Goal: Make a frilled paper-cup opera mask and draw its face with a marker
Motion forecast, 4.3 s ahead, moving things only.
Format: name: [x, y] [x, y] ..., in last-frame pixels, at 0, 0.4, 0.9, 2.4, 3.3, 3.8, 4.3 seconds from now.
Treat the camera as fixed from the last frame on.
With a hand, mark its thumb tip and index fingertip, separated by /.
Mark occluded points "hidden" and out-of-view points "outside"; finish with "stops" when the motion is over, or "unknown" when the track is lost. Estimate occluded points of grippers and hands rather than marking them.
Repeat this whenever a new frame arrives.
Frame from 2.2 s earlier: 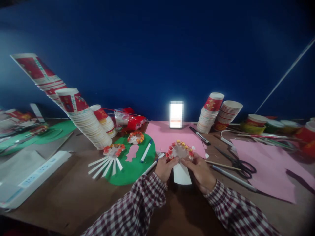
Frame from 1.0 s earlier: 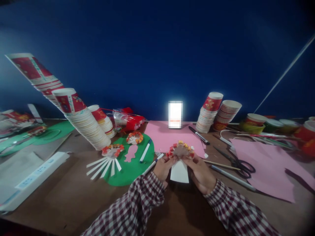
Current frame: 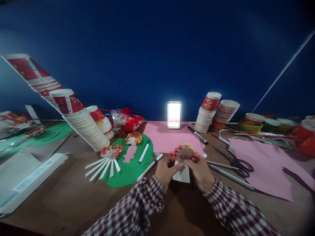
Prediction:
frilled paper-cup mask with white flap: [184, 157] [184, 155] [183, 155] [181, 155] [177, 156] [177, 157] [183, 162]
left hand: [183, 164]/[181, 162] [185, 166]/[183, 163] [184, 165]/[183, 162] [181, 161]/[178, 159] [177, 157]/[177, 157] [177, 158]/[177, 160] [184, 163]/[184, 163]
right hand: [183, 156]/[182, 148] [184, 155]/[182, 150] [185, 154]/[182, 151] [182, 155]/[180, 151] [180, 159]/[176, 154] [180, 158]/[177, 151] [186, 153]/[184, 149]

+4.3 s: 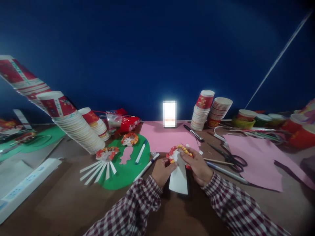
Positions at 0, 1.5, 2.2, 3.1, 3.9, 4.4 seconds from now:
frilled paper-cup mask with white flap: [179, 161] [172, 156] [174, 155] [174, 156] stops
left hand: [179, 162]/[180, 161] [171, 155]/[172, 156] [174, 156]/[174, 153] [164, 150]/[167, 153] [168, 153]/[166, 153] [169, 152]/[167, 153]
right hand: [181, 152]/[179, 147] [181, 151]/[178, 151] [175, 157]/[173, 151] [175, 159]/[173, 154] [174, 159]/[172, 154] [173, 161]/[172, 154]

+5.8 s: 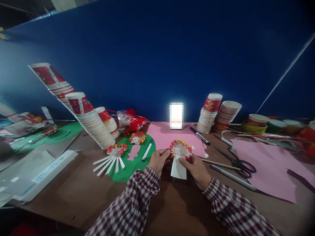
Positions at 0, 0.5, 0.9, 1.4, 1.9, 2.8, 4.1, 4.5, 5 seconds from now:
left hand: [172, 149]/[172, 150] [172, 153]/[169, 152] [172, 153]/[168, 154] [173, 149]/[176, 153] [178, 156]/[178, 156] [177, 157]/[174, 154] [180, 158]/[180, 154] stops

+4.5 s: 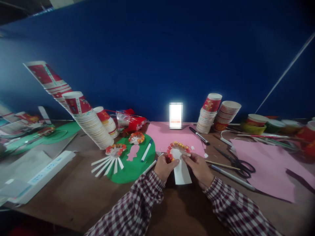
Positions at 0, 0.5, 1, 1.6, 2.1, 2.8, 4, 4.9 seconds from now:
left hand: [181, 159]/[180, 156] [180, 159]/[179, 156] [178, 158]/[176, 155] [181, 161]/[176, 152] [179, 158]/[176, 152] [178, 159]/[175, 151] [179, 158]/[174, 150] [179, 159]/[173, 150]
right hand: [182, 155]/[182, 157] [181, 156]/[180, 156] [179, 159]/[179, 157] [180, 159]/[180, 154] [177, 160]/[177, 152] [179, 158]/[178, 151] [181, 156]/[180, 151] [182, 155]/[177, 152]

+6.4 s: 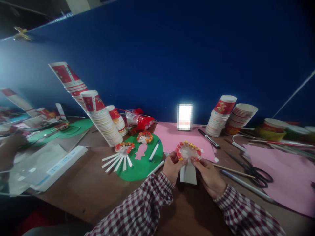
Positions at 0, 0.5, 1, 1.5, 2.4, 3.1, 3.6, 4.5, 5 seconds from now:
right hand: [191, 160]/[188, 155] [191, 159]/[188, 157] [192, 156]/[186, 156] [193, 159]/[189, 161] [192, 159]/[190, 160] [193, 160]/[190, 159] [194, 160]/[189, 155] stops

